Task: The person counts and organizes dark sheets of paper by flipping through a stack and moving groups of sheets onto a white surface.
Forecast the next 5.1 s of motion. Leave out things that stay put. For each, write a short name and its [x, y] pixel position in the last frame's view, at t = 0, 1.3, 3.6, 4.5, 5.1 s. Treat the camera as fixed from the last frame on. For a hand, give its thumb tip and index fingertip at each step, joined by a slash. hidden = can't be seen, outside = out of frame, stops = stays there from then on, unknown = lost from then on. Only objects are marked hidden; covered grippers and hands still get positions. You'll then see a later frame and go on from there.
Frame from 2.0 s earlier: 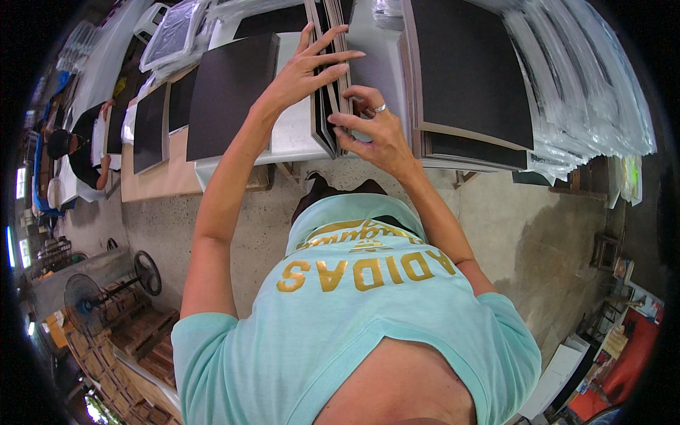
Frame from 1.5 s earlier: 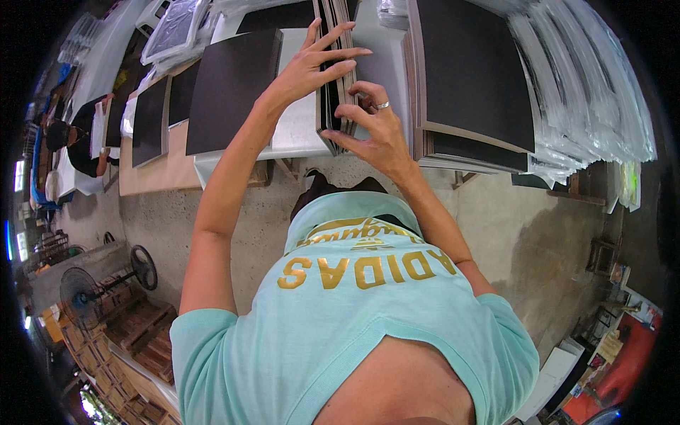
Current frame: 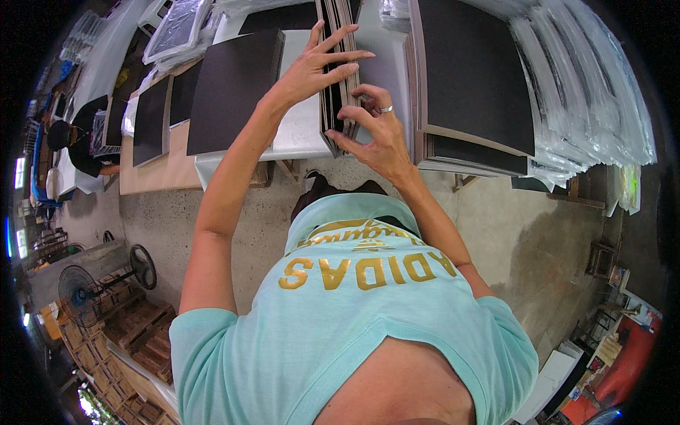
stack of black paper sheets: [338, 87] [330, 56] [360, 106] stops
left hand: [356, 71]/[368, 59] outside [448, 94]/[487, 114] [453, 97]/[491, 112] [421, 111]/[473, 130]
right hand: [331, 135]/[341, 116] [325, 150]/[352, 115] [428, 127]/[428, 124] [453, 106]/[467, 107] [457, 119]/[466, 116]

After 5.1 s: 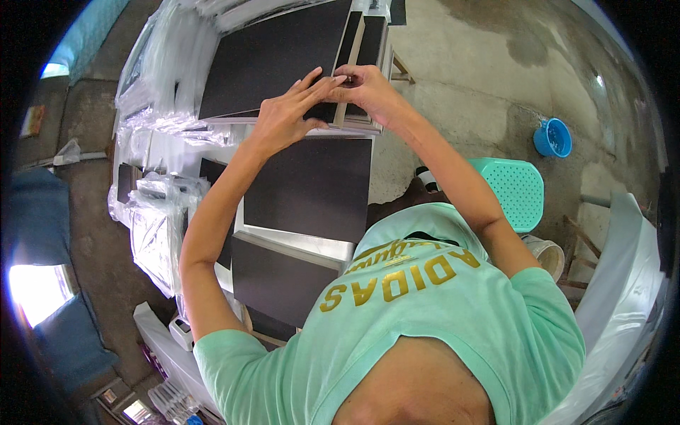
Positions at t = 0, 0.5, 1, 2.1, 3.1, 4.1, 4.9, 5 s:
stack of black paper sheets: [309, 189] [309, 189] [309, 189] [309, 189] [298, 205] [236, 227] [250, 206] [248, 200]
thin bunch of black paper sheets: [276, 60] [275, 60] [274, 57] [290, 192] [296, 187] hidden hidden hidden
left hand: [320, 125]/[337, 79] [322, 121]/[338, 79] [318, 120]/[338, 85] [271, 232]/[278, 226] [287, 233]/[271, 232] [265, 259]/[250, 246] [271, 247]/[252, 233] [271, 246]/[252, 231]
right hand: [326, 93]/[324, 83] [326, 93]/[323, 83] [327, 94]/[324, 83] [335, 211]/[335, 195] [275, 143]/[301, 133] [297, 147]/[294, 124] [317, 152]/[309, 129] [315, 153]/[308, 127]

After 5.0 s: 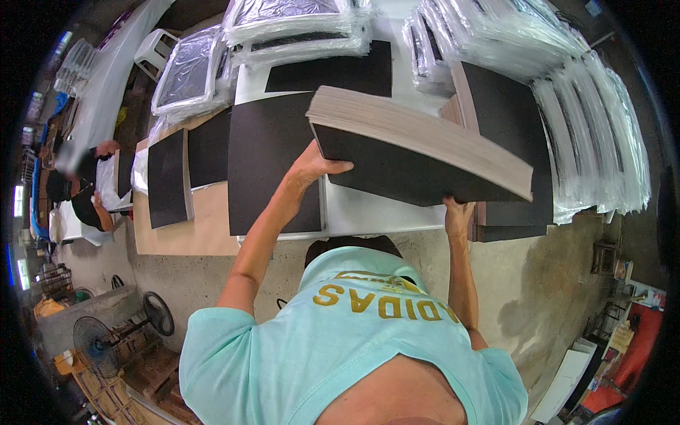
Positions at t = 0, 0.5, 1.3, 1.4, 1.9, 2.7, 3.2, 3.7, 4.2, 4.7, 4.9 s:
stack of black paper sheets: [416, 151] [412, 133] [275, 144] [269, 136] [273, 138] stops
thick stack of black paper sheets: [507, 125] [507, 125] [507, 125] [507, 125] [507, 125] [497, 147] [487, 155] [472, 159] [437, 142] [405, 153] [404, 157]
left hand: [351, 169]/[349, 133] [360, 152]/[352, 129] [234, 125]/[241, 125] [230, 117]/[232, 116] [232, 123]/[224, 105] [411, 120]/[401, 110] [470, 131]/[467, 132] [432, 137]/[435, 142] [390, 128]/[374, 107] [438, 120]/[443, 96] [430, 114]/[435, 91]
right hand: [443, 194]/[460, 180] [442, 182]/[461, 169] [301, 115]/[317, 132] [294, 107]/[312, 123] [292, 112]/[312, 125] [556, 187]/[557, 194] [531, 189]/[525, 204] [526, 167]/[513, 177] [439, 144]/[466, 140] [437, 229]/[445, 196] [424, 222]/[429, 204]

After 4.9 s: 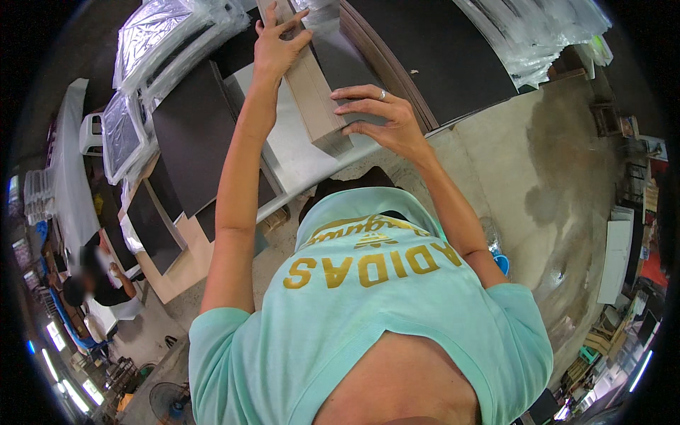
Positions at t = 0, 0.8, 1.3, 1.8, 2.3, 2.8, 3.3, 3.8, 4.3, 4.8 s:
left hand: [310, 33]/[305, 12] [295, 45]/[284, 31] [302, 37]/[296, 15] [300, 47]/[289, 30] [301, 44]/[282, 29] [302, 45]/[281, 31] [305, 43]/[285, 33] [303, 44]/[281, 30] [303, 43]/[285, 28] [311, 43]/[291, 32]

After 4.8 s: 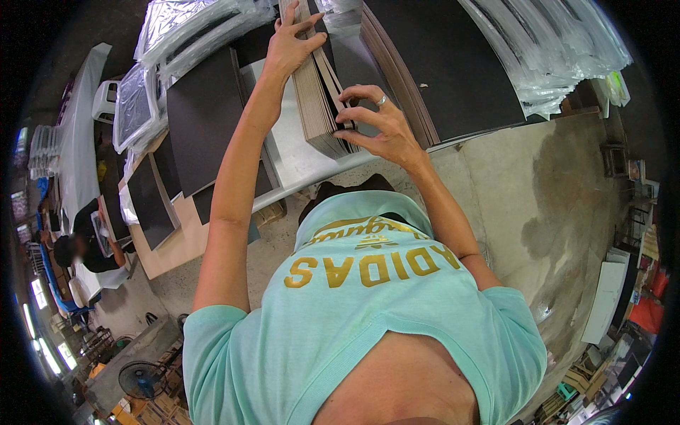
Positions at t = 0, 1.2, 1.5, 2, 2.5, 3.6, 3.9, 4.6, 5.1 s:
right hand: [341, 136]/[338, 120] [337, 141]/[333, 124] [334, 139]/[333, 122] [334, 141]/[333, 125] [335, 139]/[334, 122] [333, 141]/[329, 124] [334, 140]/[329, 126] [332, 140]/[332, 125] [330, 146]/[327, 130]

